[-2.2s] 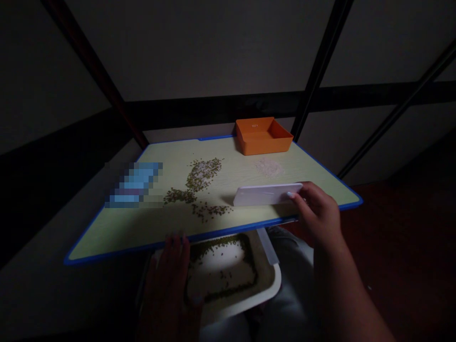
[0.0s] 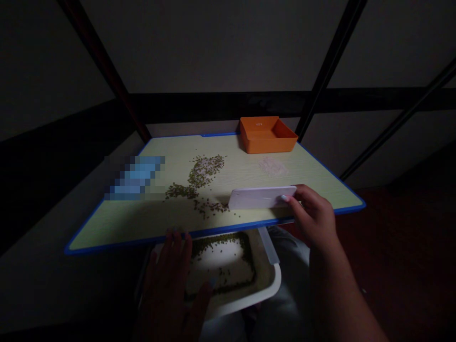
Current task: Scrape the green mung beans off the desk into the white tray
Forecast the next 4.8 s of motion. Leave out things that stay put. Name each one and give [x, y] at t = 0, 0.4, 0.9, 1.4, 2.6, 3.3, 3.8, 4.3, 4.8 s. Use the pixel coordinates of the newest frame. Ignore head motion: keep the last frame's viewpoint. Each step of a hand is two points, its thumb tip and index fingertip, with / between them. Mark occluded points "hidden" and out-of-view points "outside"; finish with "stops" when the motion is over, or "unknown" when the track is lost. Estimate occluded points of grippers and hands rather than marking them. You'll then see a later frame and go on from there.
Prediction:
white plastic scraper: [262, 198] [260, 199] [257, 199] [260, 201] [255, 200] [253, 200] [253, 198] [249, 199] [255, 200]
right hand: [284, 198]/[281, 200] [281, 198]/[279, 201] [278, 199]/[276, 203] [281, 200]/[279, 202] [277, 199]/[275, 203] [275, 200]/[273, 203] [274, 199]/[272, 203] [271, 200]/[269, 204] [276, 199]/[275, 203]

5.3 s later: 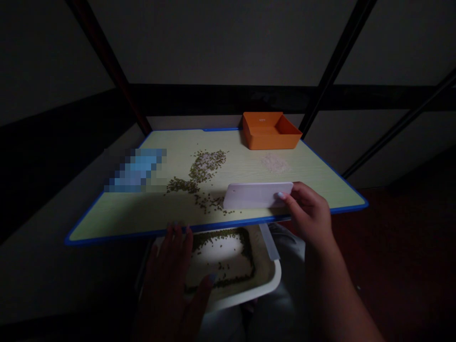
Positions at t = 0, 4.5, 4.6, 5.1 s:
left hand: [200, 276]/[192, 237] [202, 265]/[194, 234] stops
right hand: [279, 195]/[278, 198] [279, 196]/[278, 180] [278, 197]/[277, 181] [275, 198]/[274, 180]

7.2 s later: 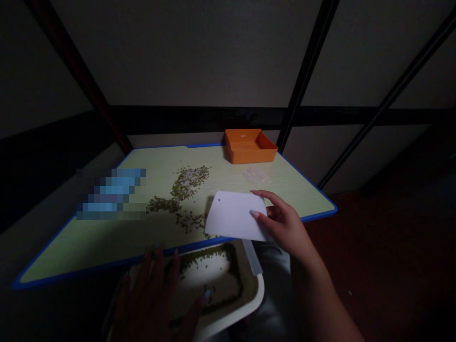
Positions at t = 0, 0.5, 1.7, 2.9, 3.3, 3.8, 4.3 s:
white plastic scraper: [237, 215] [238, 216] [231, 221] [243, 205] [244, 206] stops
right hand: [253, 214]/[251, 195] [253, 215]/[251, 196] [247, 217]/[244, 197] [257, 205]/[262, 189] [258, 204]/[263, 191] [258, 205]/[261, 192] [256, 206]/[259, 193]

